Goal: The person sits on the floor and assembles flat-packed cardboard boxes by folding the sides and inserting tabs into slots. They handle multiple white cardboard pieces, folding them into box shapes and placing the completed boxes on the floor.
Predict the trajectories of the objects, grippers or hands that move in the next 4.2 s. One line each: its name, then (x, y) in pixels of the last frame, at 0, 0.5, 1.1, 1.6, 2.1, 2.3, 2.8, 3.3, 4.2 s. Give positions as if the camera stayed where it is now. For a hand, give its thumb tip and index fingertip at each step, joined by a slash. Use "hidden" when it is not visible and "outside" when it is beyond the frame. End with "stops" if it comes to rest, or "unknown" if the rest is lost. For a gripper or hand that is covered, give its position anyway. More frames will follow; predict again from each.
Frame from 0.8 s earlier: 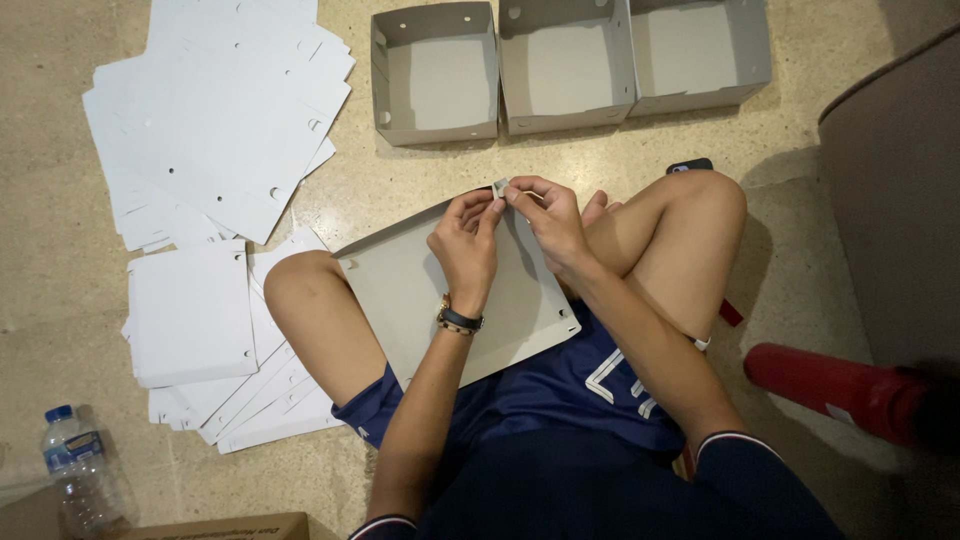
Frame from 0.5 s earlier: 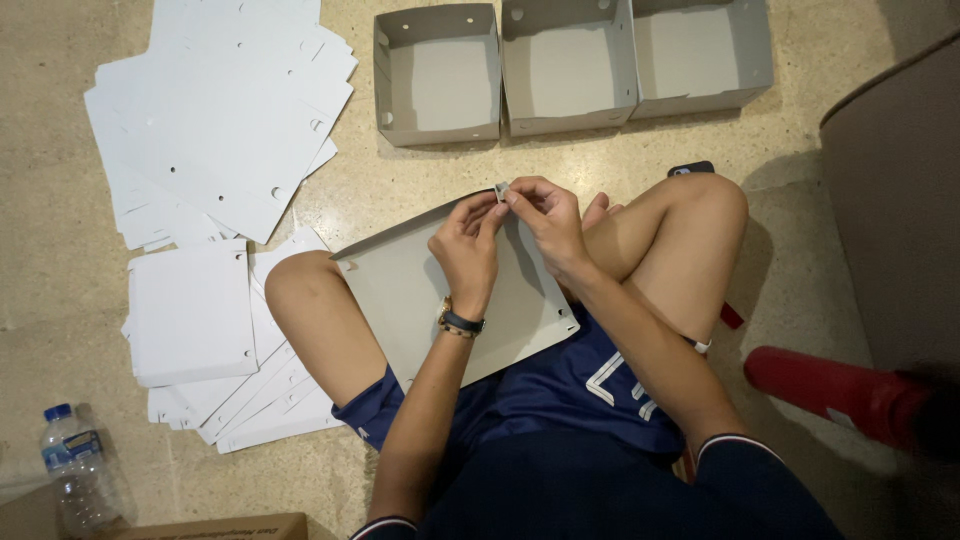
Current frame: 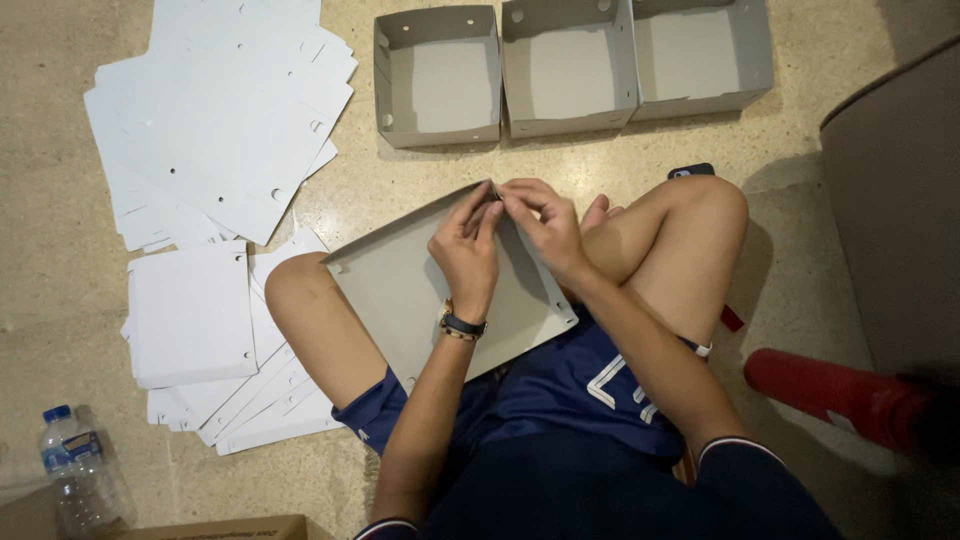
shallow gray cardboard box lid: (451, 287) (452, 276) (419, 232) (412, 225) (405, 238) stops
left hand: (497, 205)/(487, 182) (455, 163)/(445, 161) (375, 134)/(353, 151) (487, 190)/(480, 196) (508, 213)/(477, 186) (517, 232)/(483, 200) (496, 243)/(486, 242) (498, 248)/(494, 241) (502, 244)/(488, 235)
right hand: (507, 194)/(497, 189) (494, 230)/(486, 168) (510, 214)/(508, 197) (507, 216)/(512, 188) (506, 221)/(500, 211) (518, 205)/(507, 203) (507, 218)/(503, 227) (505, 223)/(503, 226) (502, 231)/(504, 227)

